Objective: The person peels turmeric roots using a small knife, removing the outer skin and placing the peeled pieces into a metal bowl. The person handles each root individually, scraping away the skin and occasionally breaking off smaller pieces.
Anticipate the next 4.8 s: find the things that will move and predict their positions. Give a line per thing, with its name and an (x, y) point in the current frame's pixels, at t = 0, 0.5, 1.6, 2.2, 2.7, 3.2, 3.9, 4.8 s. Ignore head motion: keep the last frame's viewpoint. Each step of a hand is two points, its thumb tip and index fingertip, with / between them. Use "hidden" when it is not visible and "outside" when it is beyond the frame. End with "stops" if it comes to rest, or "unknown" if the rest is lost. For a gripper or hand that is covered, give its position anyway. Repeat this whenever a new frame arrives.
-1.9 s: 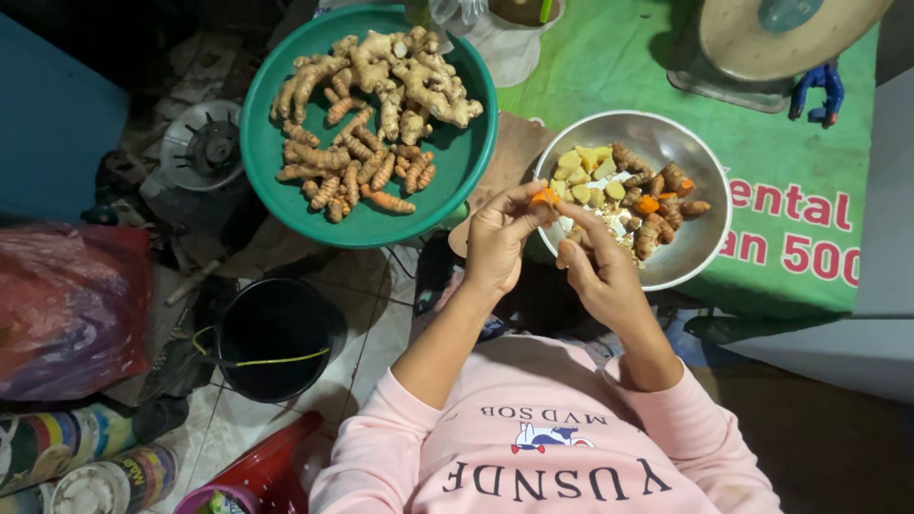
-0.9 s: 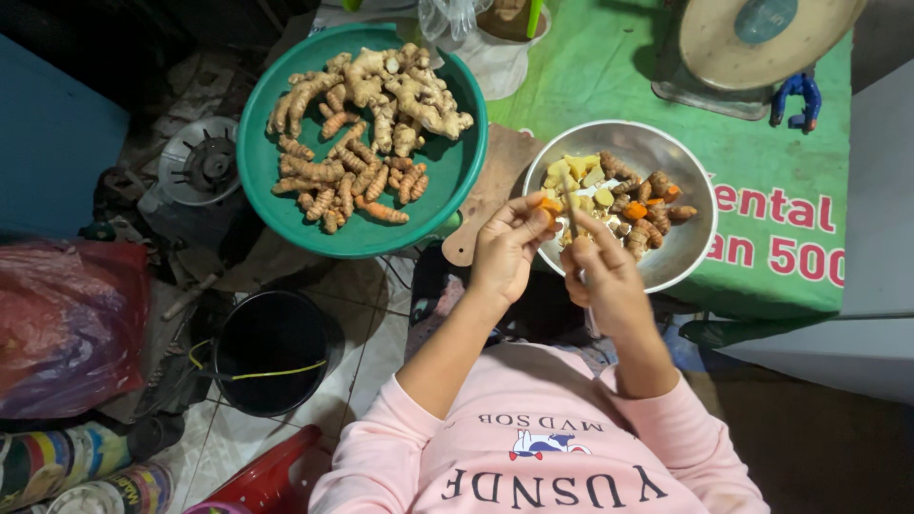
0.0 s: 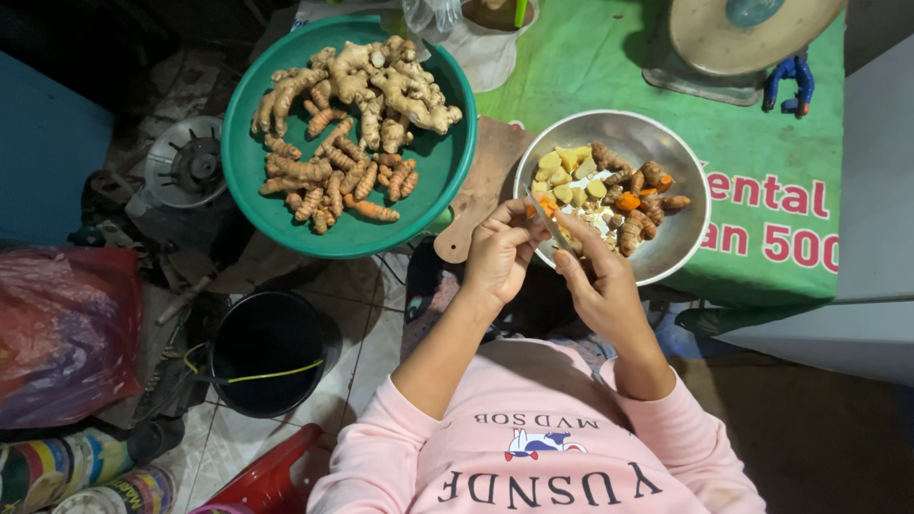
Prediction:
small knife: (554, 231) (562, 236) (576, 232) (627, 224) (667, 226) (610, 207) (628, 208) (599, 193)
round metal bowl: (613, 198) (613, 198) (613, 198) (613, 198) (609, 194) (611, 194) (592, 184) (588, 192)
left hand: (533, 226)/(534, 203) (540, 219)/(541, 203) (553, 227)/(550, 201) (541, 226)/(539, 204) (548, 230)/(553, 206) (577, 277)/(578, 275) (547, 263)/(544, 259) (532, 220)/(536, 205)
right hand: (557, 255)/(557, 213) (565, 248)/(566, 211) (585, 244)/(573, 212) (626, 221)/(613, 205) (651, 234)/(647, 224) (619, 225)/(625, 214) (608, 228)/(601, 206) (601, 217)/(606, 177)

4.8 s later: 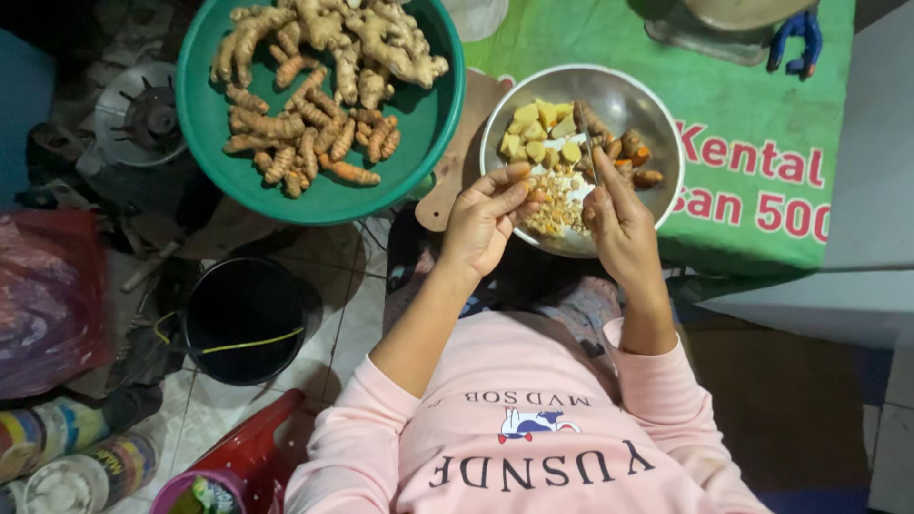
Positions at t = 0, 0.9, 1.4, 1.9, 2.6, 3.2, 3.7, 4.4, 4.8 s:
small knife: (591, 160) (548, 217) (554, 217) (553, 215) (557, 206) (585, 201) (530, 211) (379, 186) (351, 191)
small turmeric piece: (534, 193) (527, 201) (537, 199) (543, 202) (537, 202) (537, 199) (527, 186) (384, 184) (354, 187)
left hand: (519, 188)/(523, 172) (521, 204)/(521, 185) (528, 201)/(527, 186) (531, 205)/(532, 188) (527, 205)/(536, 188) (526, 206)/(530, 185) (513, 202)/(517, 179) (378, 184)/(374, 173) (350, 189)/(351, 176)
right hand: (593, 186)/(600, 143) (546, 238)/(549, 190) (553, 239)/(558, 191) (553, 233)/(551, 197) (566, 216)/(556, 198) (587, 213)/(589, 182) (536, 237)/(536, 190) (392, 204)/(386, 179) (361, 200)/(353, 182)

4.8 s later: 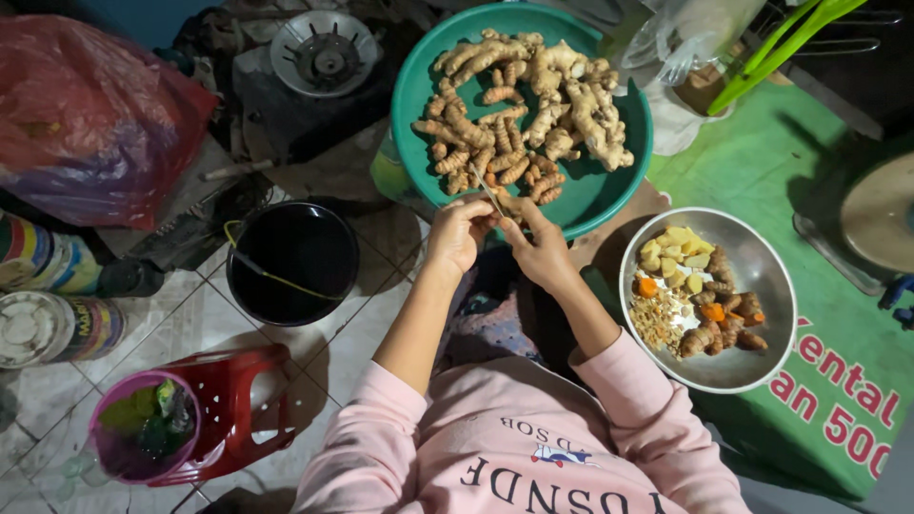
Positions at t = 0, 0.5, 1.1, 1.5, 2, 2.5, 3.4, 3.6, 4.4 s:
small knife: (498, 208) (530, 200) (515, 212) (513, 210) (522, 220) (594, 218) (692, 306) (689, 307) (700, 308)
small turmeric piece: (490, 204) (515, 171) (504, 181) (507, 182) (513, 181) (584, 185) (679, 271) stops
left hand: (485, 204)/(492, 195) (509, 176)/(508, 165) (501, 178)/(502, 169) (501, 176)/(506, 168) (507, 181)/(507, 173) (579, 189)/(582, 180) (673, 268)/(675, 258) (669, 272)/(675, 261) (669, 278)/(678, 265)
right hand: (503, 220)/(503, 202) (536, 195)/(526, 185) (512, 202)/(519, 173) (512, 201)/(515, 175) (516, 196)/(515, 194) (594, 221)/(598, 192) (696, 304)/(700, 275) (692, 306)/(702, 278) (705, 308)/(685, 306)

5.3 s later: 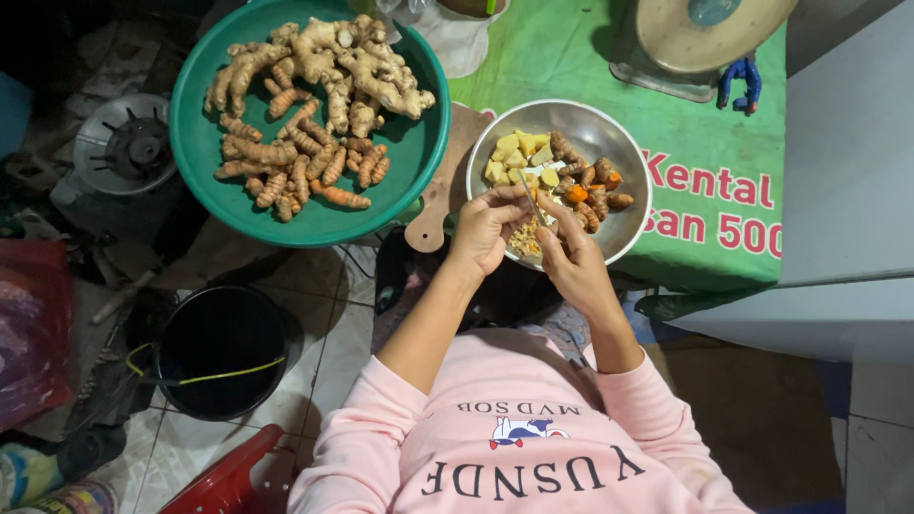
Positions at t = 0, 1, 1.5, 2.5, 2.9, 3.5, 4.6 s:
left hand: (519, 203)/(520, 190) (521, 208)/(527, 194) (519, 210)/(523, 200) (518, 211)/(522, 200) (525, 211)/(527, 206) (527, 213)/(531, 202) (536, 215)/(541, 206)
right hand: (538, 230)/(538, 196) (558, 220)/(540, 210) (535, 236)/(538, 198) (532, 239)/(533, 202) (536, 229)/(535, 203) (539, 233)/(542, 201) (560, 228)/(552, 212)

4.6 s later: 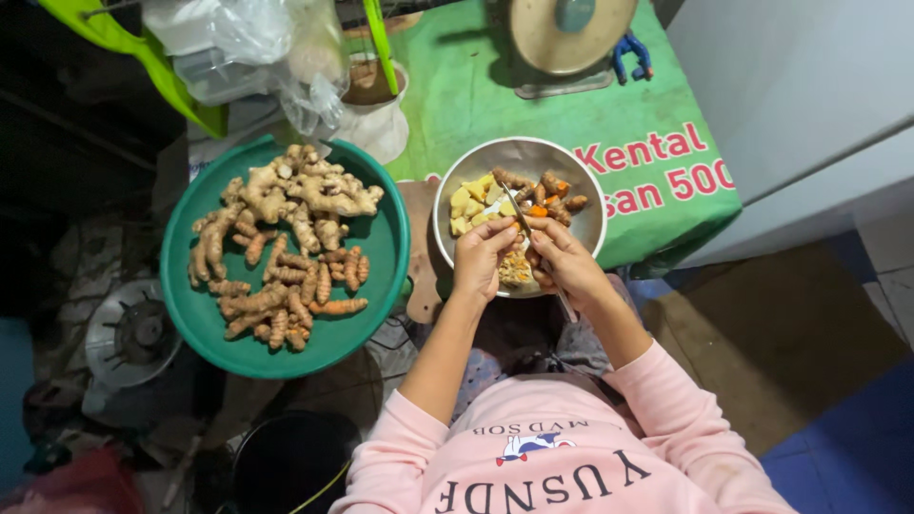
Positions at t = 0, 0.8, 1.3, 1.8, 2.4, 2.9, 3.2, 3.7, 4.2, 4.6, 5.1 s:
small knife: (527, 230) (534, 235) (526, 239) (521, 236) (508, 235) (506, 231) (505, 229) (504, 224) (523, 227) (520, 234) (510, 235)
small turmeric piece: (517, 226) (522, 221) (512, 221) (504, 226) (496, 232) (496, 227) (495, 227) (496, 223) (506, 221) (501, 220) (494, 230)
left hand: (512, 230)/(513, 220) (519, 224)/(515, 212) (513, 226)/(509, 215) (506, 233)/(505, 223) (490, 229)/(488, 218) (490, 228)/(489, 217) (490, 228)/(489, 218) (492, 225)/(490, 218) (499, 226)/(498, 215) (495, 226)/(493, 213) (490, 230)/(485, 218)
right hand: (535, 235)/(523, 223) (538, 231)/(523, 220) (533, 239)/(521, 225) (522, 237)/(518, 236) (514, 250)/(513, 224) (511, 244)/(509, 215) (509, 239)/(509, 217) (508, 236)/(506, 218) (531, 224)/(520, 222) (527, 232)/(515, 223) (513, 248)/(508, 216)

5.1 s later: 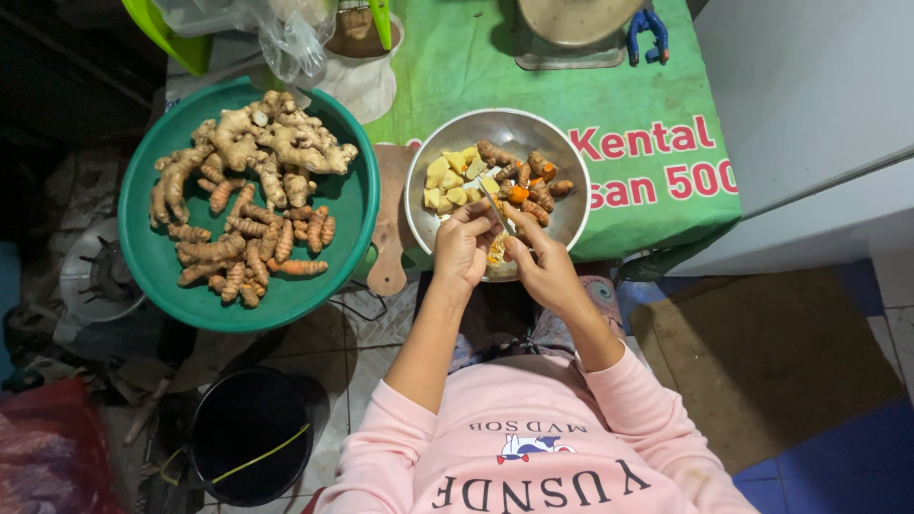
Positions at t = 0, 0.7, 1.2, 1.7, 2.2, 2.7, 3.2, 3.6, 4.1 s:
small knife: (506, 226) (517, 228) (513, 218) (506, 220) (513, 232) (524, 223) (501, 227) (501, 225) (525, 225)
right hand: (507, 240)/(506, 206) (523, 222)/(513, 209) (518, 230)/(518, 212) (509, 238)/(507, 208) (519, 238)/(509, 214) (535, 223)/(518, 208) (510, 245)/(504, 208) (509, 244)/(505, 209) (537, 221)/(518, 208)

